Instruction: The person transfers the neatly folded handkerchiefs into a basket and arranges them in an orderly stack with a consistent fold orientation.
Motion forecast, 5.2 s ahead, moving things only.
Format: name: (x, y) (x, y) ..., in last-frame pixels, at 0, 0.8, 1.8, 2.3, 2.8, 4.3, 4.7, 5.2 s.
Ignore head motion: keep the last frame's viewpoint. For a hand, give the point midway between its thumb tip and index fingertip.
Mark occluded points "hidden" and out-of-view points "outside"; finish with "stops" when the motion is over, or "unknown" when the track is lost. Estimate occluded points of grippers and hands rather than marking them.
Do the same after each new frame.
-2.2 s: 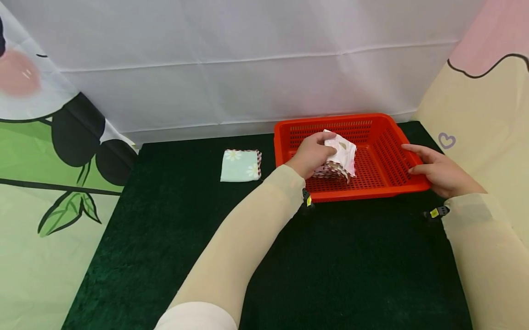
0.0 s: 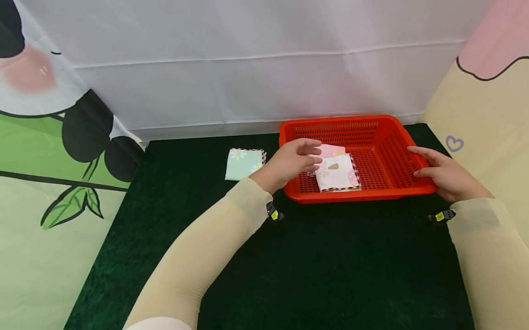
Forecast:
left hand: (313, 151) (289, 149) (242, 154) (226, 163) (218, 157) (217, 162) (220, 163) (230, 159)

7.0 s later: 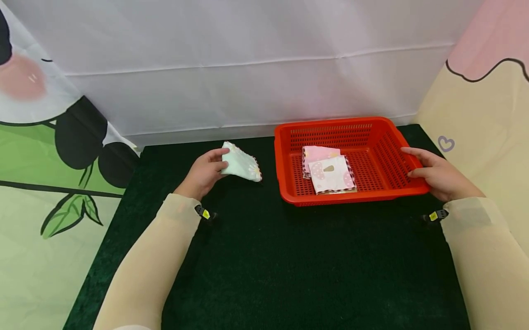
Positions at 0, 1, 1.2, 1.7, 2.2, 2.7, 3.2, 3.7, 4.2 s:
mint green floral handkerchief: (241, 162) (243, 161) (244, 160) (250, 158) (262, 155) (272, 148) (290, 149) (308, 149) (323, 146)
left hand: (222, 156) (222, 154) (222, 154) (228, 151) (240, 146) (251, 139) (269, 139) (289, 140) (305, 135)

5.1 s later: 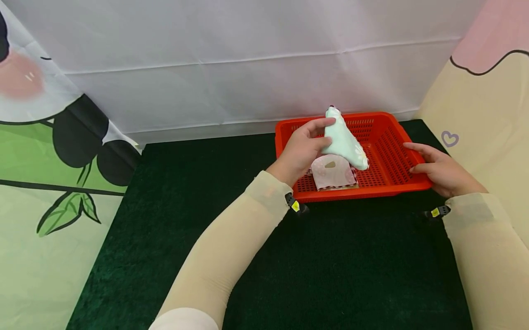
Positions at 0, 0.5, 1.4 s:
mint green floral handkerchief: (343, 141) (346, 147) (347, 154)
left hand: (326, 129) (330, 135) (335, 143)

